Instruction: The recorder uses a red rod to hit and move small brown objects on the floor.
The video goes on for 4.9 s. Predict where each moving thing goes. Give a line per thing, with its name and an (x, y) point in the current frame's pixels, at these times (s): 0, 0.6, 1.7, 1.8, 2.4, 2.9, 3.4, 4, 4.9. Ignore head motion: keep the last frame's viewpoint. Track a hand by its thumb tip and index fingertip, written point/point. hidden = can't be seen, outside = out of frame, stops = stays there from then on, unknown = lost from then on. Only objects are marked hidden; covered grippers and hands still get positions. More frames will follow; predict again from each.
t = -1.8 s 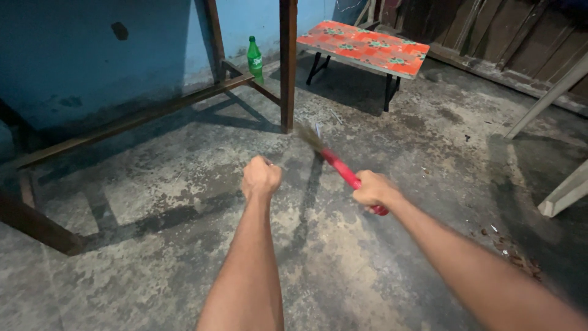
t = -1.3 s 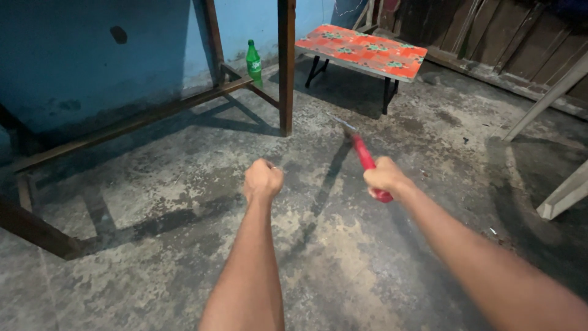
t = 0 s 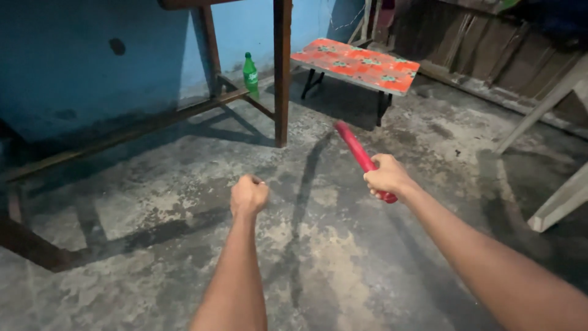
red-handled grass broom: (353, 145) (320, 155) (345, 134) (346, 135) (340, 110) (355, 121) (336, 118) (357, 113) (344, 110)
left hand: (261, 184)/(261, 183) (225, 182)/(221, 182) (312, 141)/(308, 142) (318, 137)/(313, 138) (322, 123)/(315, 125) stops
right hand: (368, 176)/(366, 168) (342, 187)/(338, 179) (360, 167)/(354, 160) (361, 168)/(356, 163) (361, 147)/(359, 134) (380, 152)/(377, 146) (369, 152)/(366, 136) (377, 146)/(377, 137) (366, 145)/(365, 136)

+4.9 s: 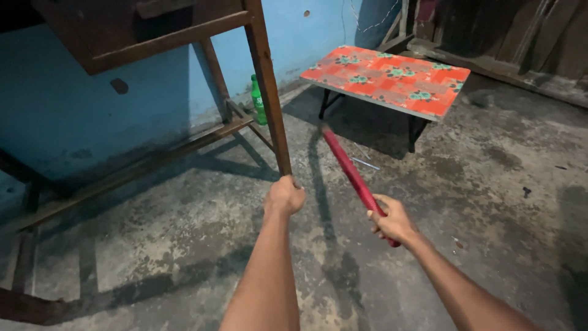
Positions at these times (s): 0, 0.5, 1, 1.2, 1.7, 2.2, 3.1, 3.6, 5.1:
red-handled grass broom: (345, 162) (342, 177) (348, 167) (341, 177) (380, 169) (362, 173) (355, 137) (321, 131) (346, 102)
left hand: (303, 189)/(297, 187) (308, 187)/(304, 185) (318, 185)/(314, 182) (321, 186)/(317, 183) (324, 186)/(321, 184) (343, 175)/(339, 171) (312, 144)/(311, 139) (304, 124)/(301, 120) (308, 115)/(303, 111)
right hand: (370, 213)/(372, 196) (365, 223)/(366, 206) (361, 222)/(363, 209) (368, 231)/(368, 218) (380, 218)/(387, 208) (384, 225)/(387, 212) (380, 185)/(380, 167) (360, 167)/(354, 154) (378, 140)/(371, 127)

